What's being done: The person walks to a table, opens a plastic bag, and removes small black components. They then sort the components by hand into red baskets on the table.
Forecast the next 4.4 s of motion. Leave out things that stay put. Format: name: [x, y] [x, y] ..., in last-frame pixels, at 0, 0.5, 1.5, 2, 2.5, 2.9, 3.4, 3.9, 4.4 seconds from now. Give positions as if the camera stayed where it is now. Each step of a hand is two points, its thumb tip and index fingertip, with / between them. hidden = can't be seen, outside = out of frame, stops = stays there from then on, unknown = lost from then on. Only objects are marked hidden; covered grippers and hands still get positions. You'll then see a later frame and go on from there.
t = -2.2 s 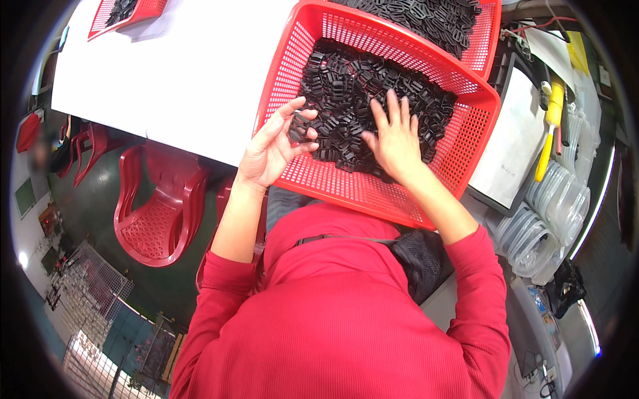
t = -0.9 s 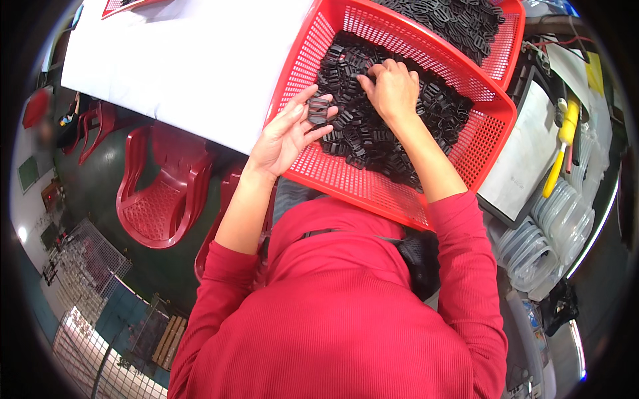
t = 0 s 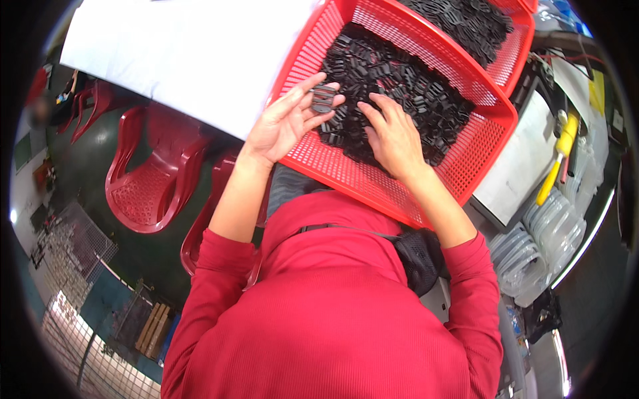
black plastic buckle: [323, 99] [319, 98] [317, 99] [315, 99] [316, 99] [315, 100] [316, 101] [316, 101] [226, 65]
left hand: [298, 89]/[321, 75] [295, 89]/[317, 75] [293, 87]/[316, 75] [290, 87]/[314, 75] [290, 88]/[316, 76] [290, 87]/[314, 75] [290, 87]/[315, 75] [298, 102]/[316, 76] [206, 83]/[222, 52]
right hand: [373, 128]/[370, 100] [350, 156]/[353, 123] [409, 134]/[429, 110] [390, 122]/[405, 92] [403, 133]/[435, 112] [357, 175]/[356, 142] [422, 125]/[420, 115] [444, 108]/[442, 100] [430, 146]/[428, 138]

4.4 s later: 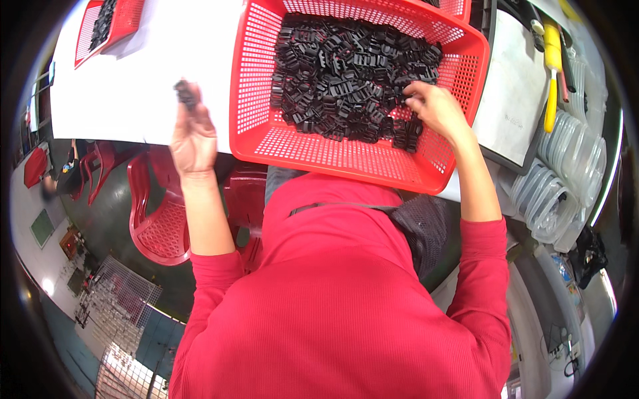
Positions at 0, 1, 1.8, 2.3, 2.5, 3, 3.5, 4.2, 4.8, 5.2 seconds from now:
black plastic buckle: [186, 94] [119, 172] [252, 106] [111, 226] [118, 237] [116, 232] [117, 232] [117, 228] [73, 277] [174, 105]
left hand: [173, 114]/[179, 84] [117, 188]/[115, 172] [263, 113]/[238, 92] [111, 223]/[112, 228] [115, 230]/[118, 239] [112, 224]/[116, 234] [112, 222]/[117, 234] [113, 219]/[118, 230] [67, 267]/[75, 274] [161, 119]/[175, 99]
right hand: [412, 104]/[409, 97] [337, 126]/[332, 120] [330, 120]/[306, 98] [336, 118]/[312, 100] stops

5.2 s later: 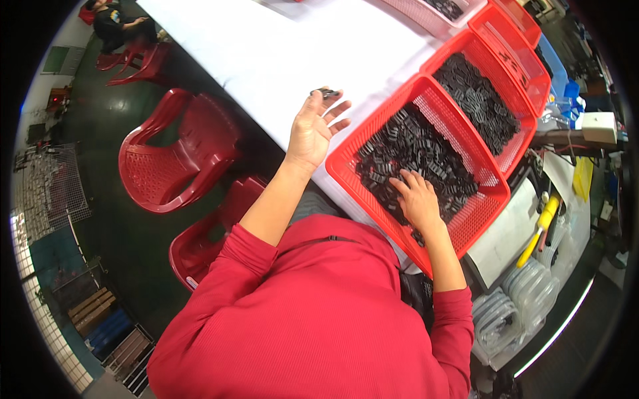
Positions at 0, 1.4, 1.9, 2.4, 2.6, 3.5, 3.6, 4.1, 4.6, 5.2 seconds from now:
black plastic buckle: [326, 93] hidden [340, 113] [269, 90] [207, 88] [181, 110] [181, 110] [193, 96] [191, 83] hidden
right hand: [402, 197]/[395, 179] [384, 194]/[377, 185] [408, 215]/[406, 213] [408, 214]/[409, 216] [407, 212]/[408, 214] [415, 168]/[413, 163] [419, 186]/[419, 184] [423, 188]/[422, 177] [412, 205]/[405, 191] [436, 246]/[436, 240]

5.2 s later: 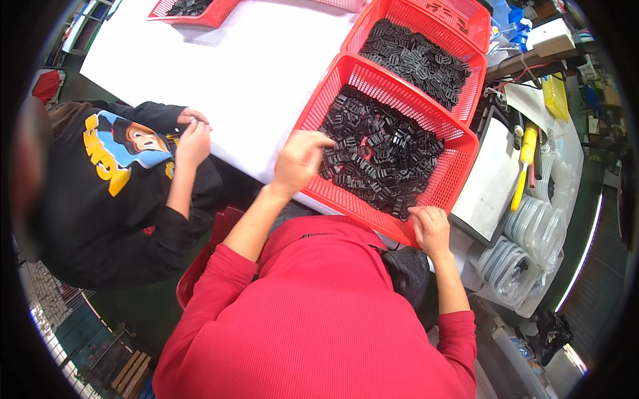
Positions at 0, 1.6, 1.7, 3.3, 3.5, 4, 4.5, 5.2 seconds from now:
left hand: [316, 148]/[326, 141] [380, 133]/[381, 107] [378, 138]/[382, 114] [371, 169]/[382, 158] [380, 149]/[381, 139] [380, 139]/[374, 137] [378, 131]/[380, 127] outside
right hand: [416, 216]/[414, 210] [413, 213]/[412, 208] [413, 213]/[413, 208] [411, 213]/[412, 209] [412, 212]/[412, 208] [412, 211]/[412, 207] [413, 215]/[412, 210] [409, 227]/[410, 221]

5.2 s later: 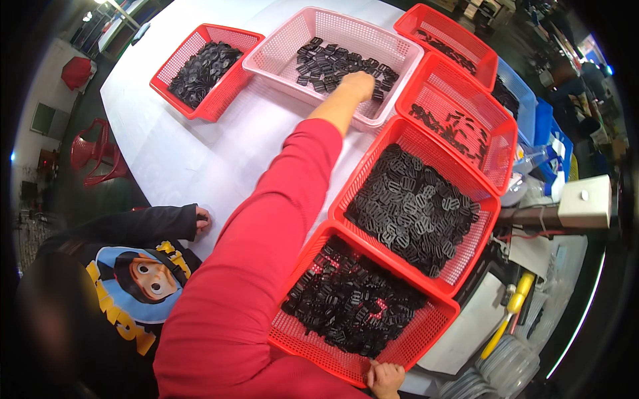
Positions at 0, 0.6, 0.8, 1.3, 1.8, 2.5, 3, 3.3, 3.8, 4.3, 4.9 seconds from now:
black plastic slotted buckle: hidden [377, 70] [386, 77] [282, 141] [206, 204] hidden hidden hidden hidden hidden hidden
left hand: [369, 93]/[366, 88] [378, 69]/[381, 66] [375, 75]/[381, 72] [414, 173]/[417, 157] [212, 210]/[207, 206] [345, 291]/[337, 262] [380, 274]/[372, 256] [366, 306]/[383, 301] [406, 308]/[416, 292] [359, 335]/[377, 327] [353, 307]/[369, 303]

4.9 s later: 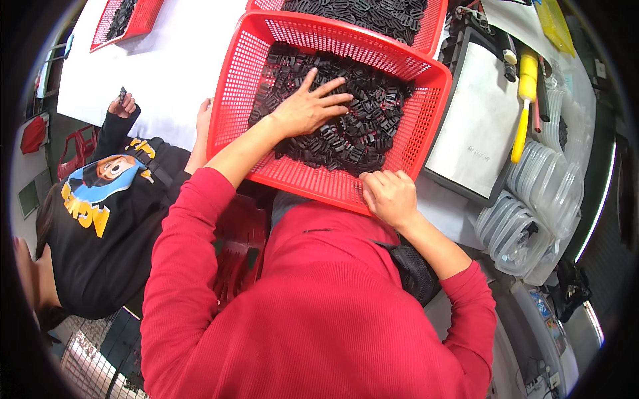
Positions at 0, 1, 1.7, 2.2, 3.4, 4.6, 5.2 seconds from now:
left hand: [329, 118]/[345, 108] [304, 101]/[308, 89] [312, 136]/[325, 116] [339, 158]/[345, 146] [351, 180]/[351, 166] [344, 199]/[348, 188] [342, 195]/[344, 189]

